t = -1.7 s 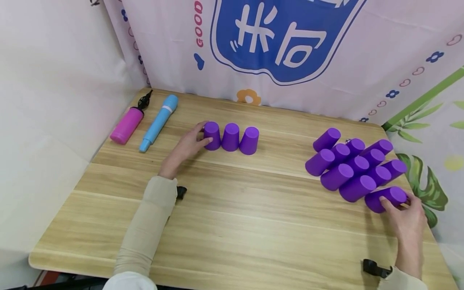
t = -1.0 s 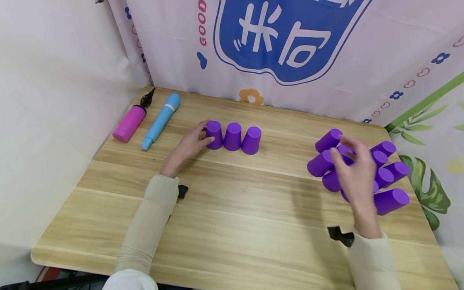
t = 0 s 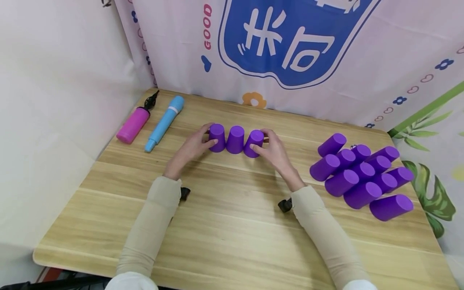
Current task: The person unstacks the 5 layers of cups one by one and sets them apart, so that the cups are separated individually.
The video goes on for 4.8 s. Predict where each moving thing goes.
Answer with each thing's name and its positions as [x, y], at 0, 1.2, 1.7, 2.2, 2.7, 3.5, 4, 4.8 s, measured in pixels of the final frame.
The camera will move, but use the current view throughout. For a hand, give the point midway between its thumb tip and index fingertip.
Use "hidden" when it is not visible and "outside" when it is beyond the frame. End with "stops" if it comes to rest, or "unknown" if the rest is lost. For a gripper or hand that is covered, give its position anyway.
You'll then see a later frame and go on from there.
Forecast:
purple plastic cup: [254, 143] [302, 177] [340, 192] [357, 199] [356, 201] stops
right hand: [250, 139] [299, 171] [338, 187] [355, 194] [355, 195] [352, 198] [355, 198] [260, 147]

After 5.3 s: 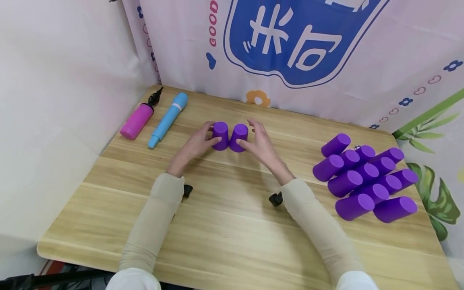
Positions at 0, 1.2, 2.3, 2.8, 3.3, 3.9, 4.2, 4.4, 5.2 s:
purple plastic cup: [239, 138] [247, 140] [311, 163] [359, 176] [402, 200] [399, 218] [384, 219] [382, 218] [378, 217]
left hand: [212, 130] [214, 131] [215, 129] [216, 129] [216, 129] [217, 129] [217, 129] [217, 129] [223, 132]
right hand: [236, 129] [241, 134] [312, 158] [361, 172] [406, 193] [403, 210] [389, 212] [387, 212] [380, 211]

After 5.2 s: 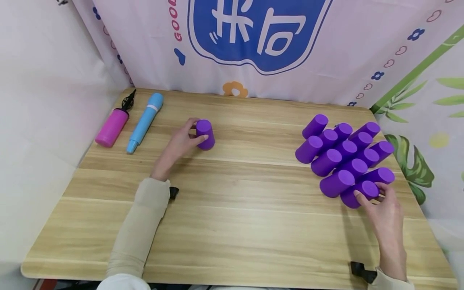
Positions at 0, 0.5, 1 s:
purple plastic cup: [205, 135] [245, 143] [283, 154]
left hand: [199, 129] [240, 139] [281, 150]

